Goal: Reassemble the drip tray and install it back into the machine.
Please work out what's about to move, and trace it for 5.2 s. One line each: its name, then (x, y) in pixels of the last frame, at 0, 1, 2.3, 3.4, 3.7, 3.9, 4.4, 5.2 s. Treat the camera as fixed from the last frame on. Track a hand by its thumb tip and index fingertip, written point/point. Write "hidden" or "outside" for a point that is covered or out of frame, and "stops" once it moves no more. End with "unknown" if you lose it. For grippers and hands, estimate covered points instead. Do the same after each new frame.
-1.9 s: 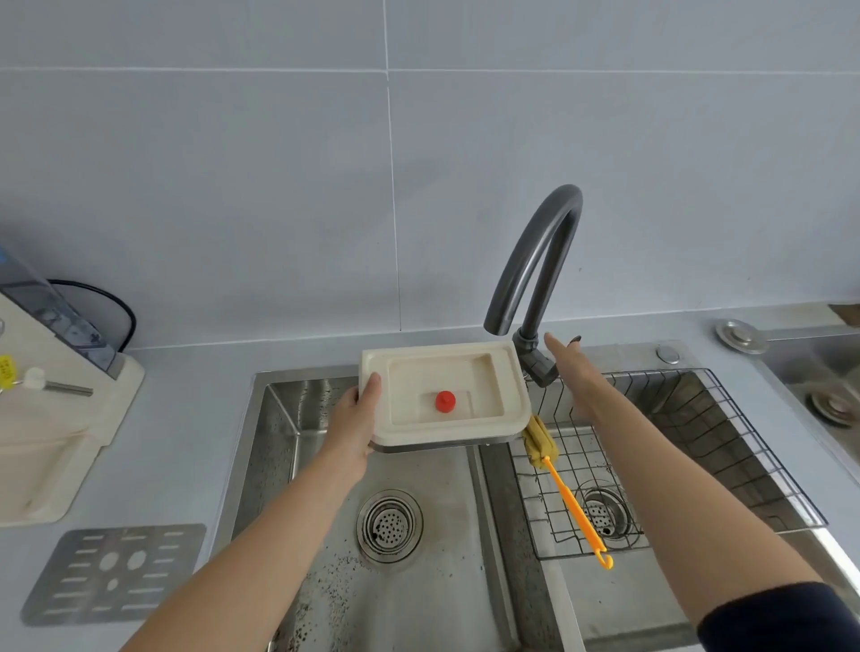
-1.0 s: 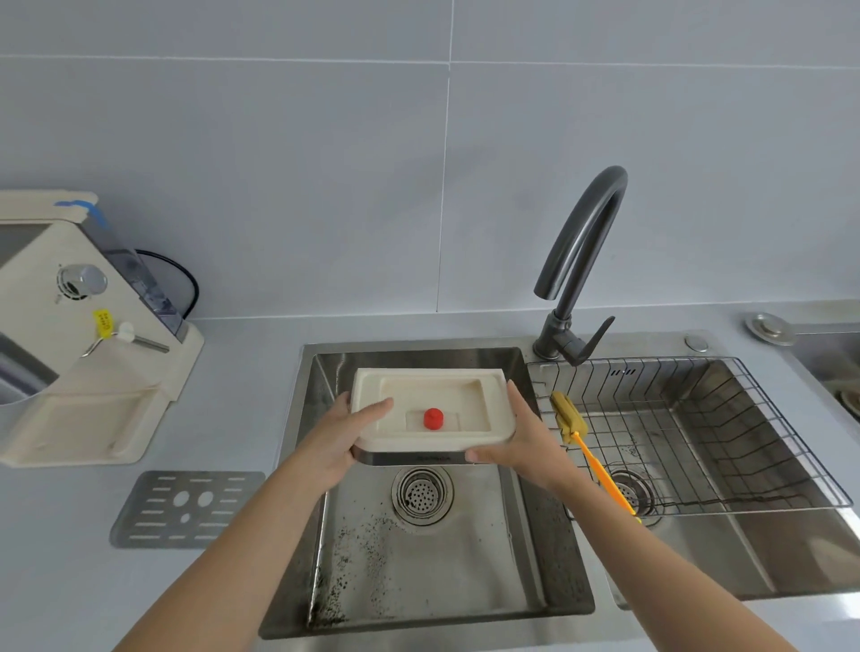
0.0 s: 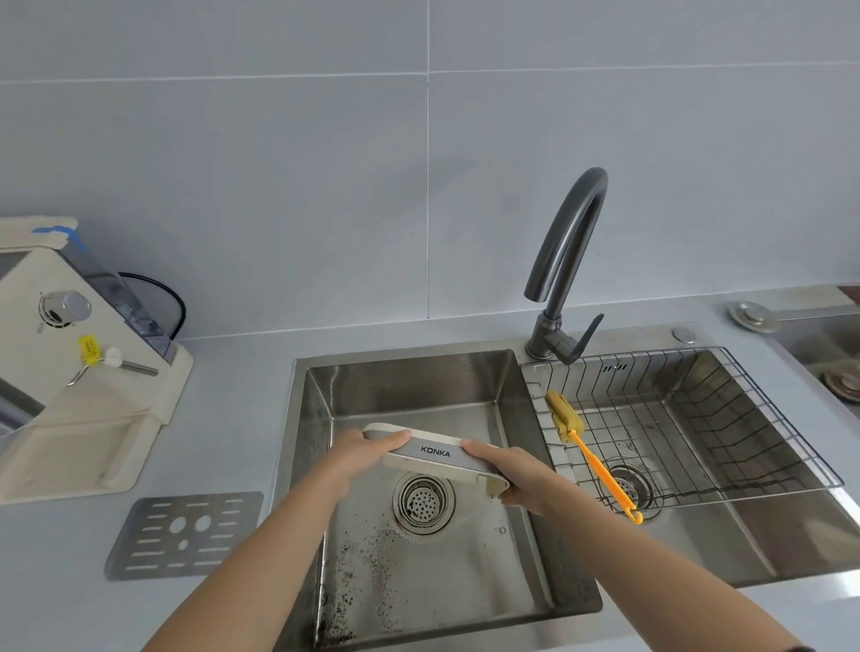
cream plastic drip tray with red float: (435, 456) (438, 470) (303, 435) outside outside outside outside outside
left hand: (411, 428)/(382, 440) (416, 447)/(400, 463) (270, 490)/(236, 437) outside/(21, 648) outside outside (100, 578)/(107, 509) (152, 566)/(162, 497)
right hand: (455, 443)/(462, 469) (468, 446)/(482, 486) (337, 471)/(355, 412) outside/(204, 623) outside/(212, 630) outside/(210, 624) (187, 559)/(239, 487) (212, 568)/(247, 488)

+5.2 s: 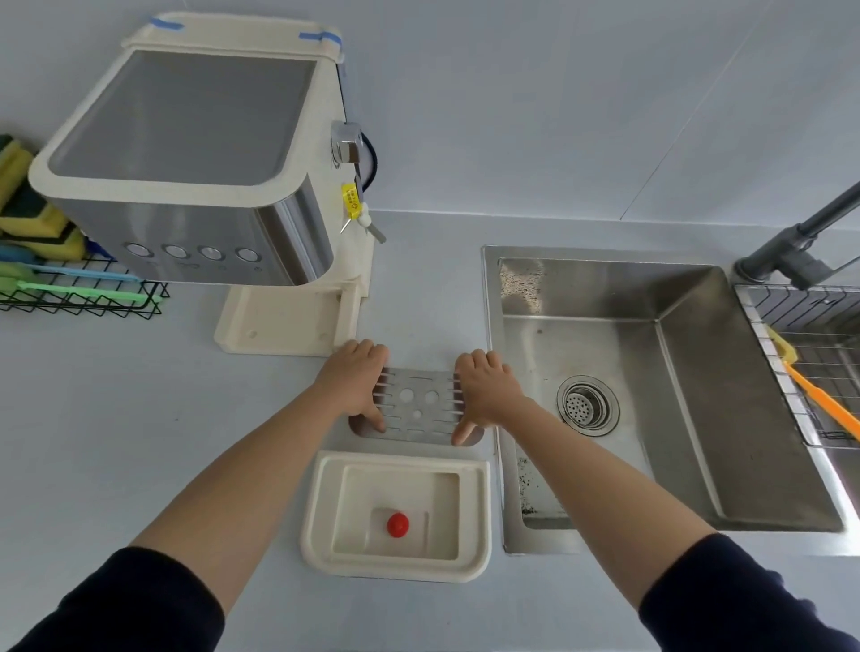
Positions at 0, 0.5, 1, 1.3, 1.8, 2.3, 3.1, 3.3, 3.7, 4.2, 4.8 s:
cream plastic drip tray with red float: (398, 516) (398, 516) (398, 516) (398, 516) (398, 516) (398, 516) (398, 516) (398, 516) (388, 500) (310, 409) (276, 361)
slotted metal drip tray grate: (417, 406) (417, 405) (417, 412) (409, 480) (401, 508) (401, 505) (397, 514) (397, 516) (386, 500) (304, 406) (269, 354)
left hand: (387, 429)/(379, 367) (387, 429)/(378, 369) (366, 389)/(353, 366) (356, 454)/(330, 455) (350, 472)/(323, 467) (350, 474)/(329, 441) (361, 557)/(341, 475) (357, 595)/(344, 479) (347, 571)/(327, 471) (274, 474)/(242, 380) (239, 407)/(223, 330)
right hand: (448, 439)/(461, 370) (452, 441)/(463, 373) (460, 407)/(488, 375) (449, 467)/(480, 439) (441, 492)/(481, 474) (443, 496)/(480, 459) (426, 567)/(466, 491) (420, 587)/(485, 480) (411, 559)/(450, 481) (333, 452)/(362, 372) (285, 397)/(316, 332)

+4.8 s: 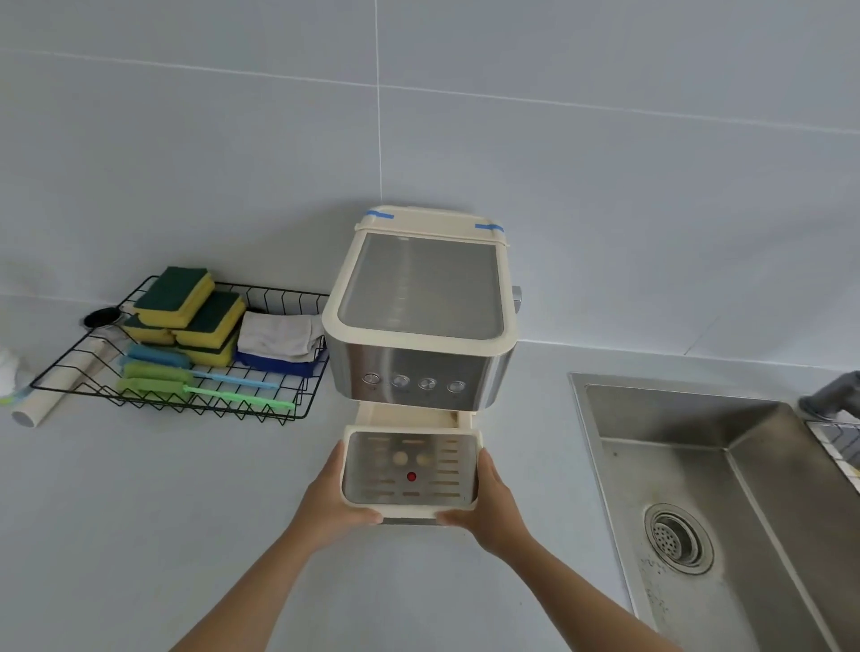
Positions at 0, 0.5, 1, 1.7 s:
cream plastic drip tray with red float: (410, 475) (409, 458) (410, 446) (411, 442)
slotted metal drip tray grate: (410, 468) (409, 450) (411, 437) (412, 432)
left hand: (383, 520)/(367, 442) (381, 496)/(371, 418) (382, 470)/(374, 419) (382, 454)/(364, 406)
right hand: (429, 512)/(453, 449) (426, 494)/(451, 442) (429, 472)/(456, 436) (432, 462)/(458, 425)

